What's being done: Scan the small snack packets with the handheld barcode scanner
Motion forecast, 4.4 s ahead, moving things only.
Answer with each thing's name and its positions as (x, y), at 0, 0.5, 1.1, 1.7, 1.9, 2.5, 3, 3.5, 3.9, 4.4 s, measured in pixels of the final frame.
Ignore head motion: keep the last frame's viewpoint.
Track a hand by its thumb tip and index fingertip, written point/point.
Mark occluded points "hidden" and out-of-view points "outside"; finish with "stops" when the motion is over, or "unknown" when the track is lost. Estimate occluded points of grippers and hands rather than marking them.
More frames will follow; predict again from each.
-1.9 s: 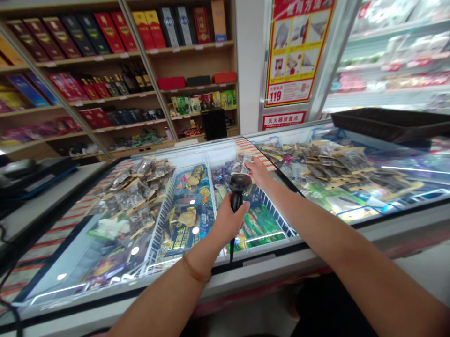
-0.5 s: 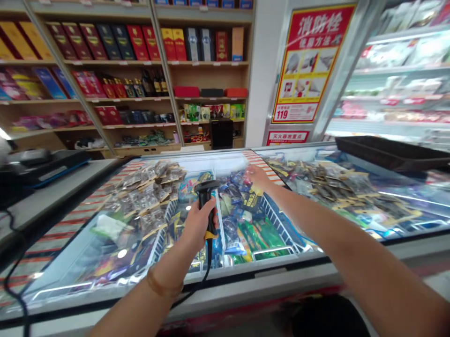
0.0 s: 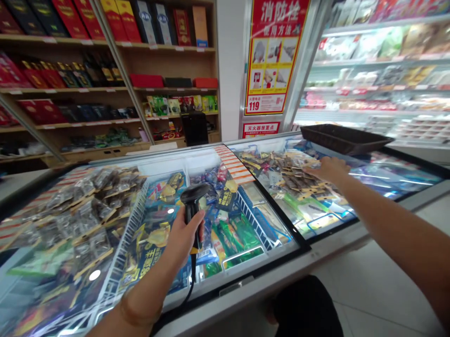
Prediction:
black handheld barcode scanner: (193, 204) (196, 205) (200, 206) (203, 206) (203, 206) (96, 234) (11, 275) (137, 217) (203, 203) (200, 207)
small clear snack packet: hidden (268, 155) (210, 176) (209, 175) (210, 175) (187, 175) (96, 182) hidden hidden hidden
left hand: (207, 209)/(199, 213) (209, 215)/(201, 218) (215, 217)/(206, 218) (216, 219)/(208, 218) (216, 219)/(208, 219) (121, 237)/(117, 242) (41, 269)/(50, 276) (155, 217)/(153, 224) (218, 207)/(208, 211) (215, 212)/(205, 216)
right hand: (303, 170)/(314, 164) (262, 158)/(266, 156) (209, 171)/(209, 172) (207, 171)/(207, 175) (208, 170)/(208, 173) (186, 177)/(188, 177) (101, 178)/(99, 173) (196, 171)/(194, 163) (279, 162)/(280, 162) (286, 164)/(302, 156)

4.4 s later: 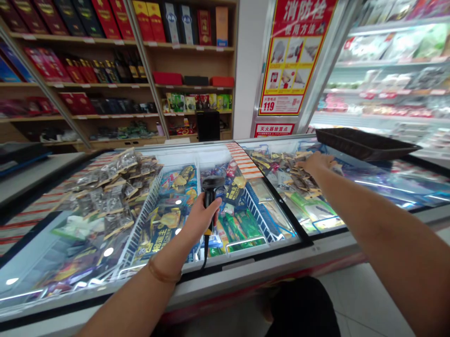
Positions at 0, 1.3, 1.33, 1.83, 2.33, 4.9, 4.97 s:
black handheld barcode scanner: (210, 192) (219, 193) (220, 192) (215, 192) (113, 206) (214, 192) (215, 192)
small clear snack packet: hidden (224, 168) (224, 167) (227, 167) (196, 165) hidden hidden
left hand: (223, 197)/(215, 201) (229, 208)/(222, 204) (229, 208)/(222, 204) (228, 202)/(218, 202) (135, 208)/(128, 214) (224, 206)/(216, 203) (224, 206)/(217, 203)
right hand: (297, 164)/(314, 157) (224, 165)/(224, 165) (224, 165)/(224, 165) (226, 164)/(227, 165) (196, 166)/(198, 165) (222, 166)/(222, 168) (221, 166)/(221, 168)

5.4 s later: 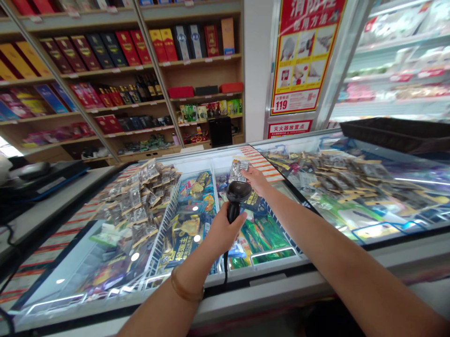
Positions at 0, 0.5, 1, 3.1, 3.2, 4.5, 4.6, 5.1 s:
black handheld barcode scanner: (236, 198) (234, 199) (141, 212) (227, 201) (227, 202) (239, 204) (234, 202) (146, 226)
small clear snack packet: (239, 170) (217, 166) (195, 162) hidden hidden hidden hidden hidden
small clear snack packet: hidden hidden hidden (314, 147) (276, 158) (249, 170) (247, 171) (184, 180)
left hand: (249, 213)/(239, 211) (248, 208)/(237, 209) (158, 215)/(157, 223) (240, 210)/(232, 215) (241, 211)/(232, 214) (252, 218)/(241, 215) (247, 213)/(237, 213) (162, 229)/(160, 236)

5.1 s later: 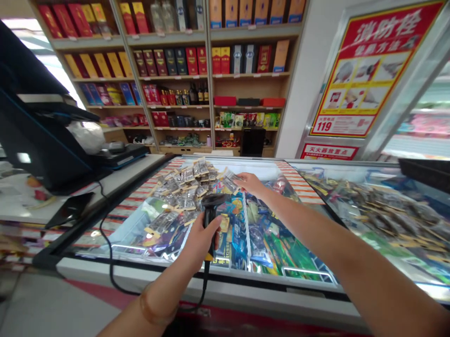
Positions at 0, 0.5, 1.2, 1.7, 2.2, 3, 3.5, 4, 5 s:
black handheld barcode scanner: (210, 210) (189, 210) (276, 203) (272, 206) (280, 212) (283, 212) (281, 212) (236, 206) (238, 196)
small clear snack packet: (229, 180) (201, 170) hidden hidden hidden hidden hidden hidden hidden
small clear snack packet: hidden hidden hidden hidden (349, 185) (280, 186) (280, 186) hidden hidden
left hand: (225, 215)/(216, 221) (203, 214)/(195, 221) (292, 208)/(278, 212) (288, 214)/(274, 219) (295, 223)/(282, 224) (297, 229)/(284, 223) (294, 229)/(282, 223) (252, 216)/(241, 216) (253, 200)/(243, 204)
right hand: (234, 182)/(233, 180) (204, 183)/(204, 178) (407, 205)/(403, 207) unknown

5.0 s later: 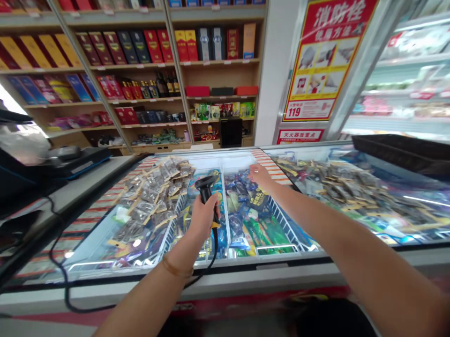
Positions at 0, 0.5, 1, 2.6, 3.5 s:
black handheld barcode scanner: (205, 190) (245, 192) (244, 194) (249, 195) (251, 196)
left hand: (220, 192)/(213, 197) (258, 201)/(248, 203) (257, 204)/(247, 205) (262, 208)/(252, 206) (263, 207)/(252, 205)
right hand: (250, 172)/(247, 167) (348, 182)/(359, 188) unknown

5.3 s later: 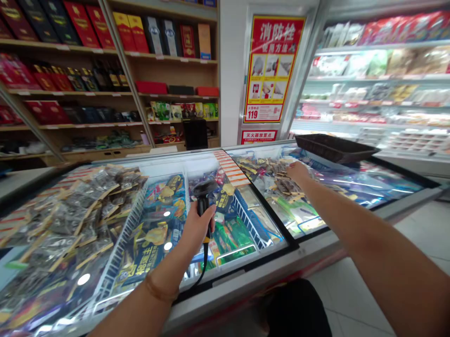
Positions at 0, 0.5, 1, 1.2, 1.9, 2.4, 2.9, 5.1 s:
black handheld barcode scanner: (203, 198) (206, 198) (208, 202) (208, 201) (215, 202) (169, 197) (32, 251) (198, 203)
small clear snack packet: hidden (284, 161) (221, 177) (222, 178) (221, 179) (217, 177) (107, 171) hidden
left hand: (219, 203)/(210, 207) (220, 208)/(211, 210) (220, 211)/(211, 212) (220, 213)/(212, 214) (224, 217)/(217, 214) (186, 204)/(177, 208) (58, 246)/(60, 254) (212, 213)/(203, 213)
right hand: (287, 167)/(288, 168) (280, 166)/(287, 166) (219, 175)/(220, 176) (221, 176)/(222, 181) (222, 176)/(224, 182) (213, 179)/(217, 178) (101, 171)/(110, 169) (214, 168)/(216, 169)

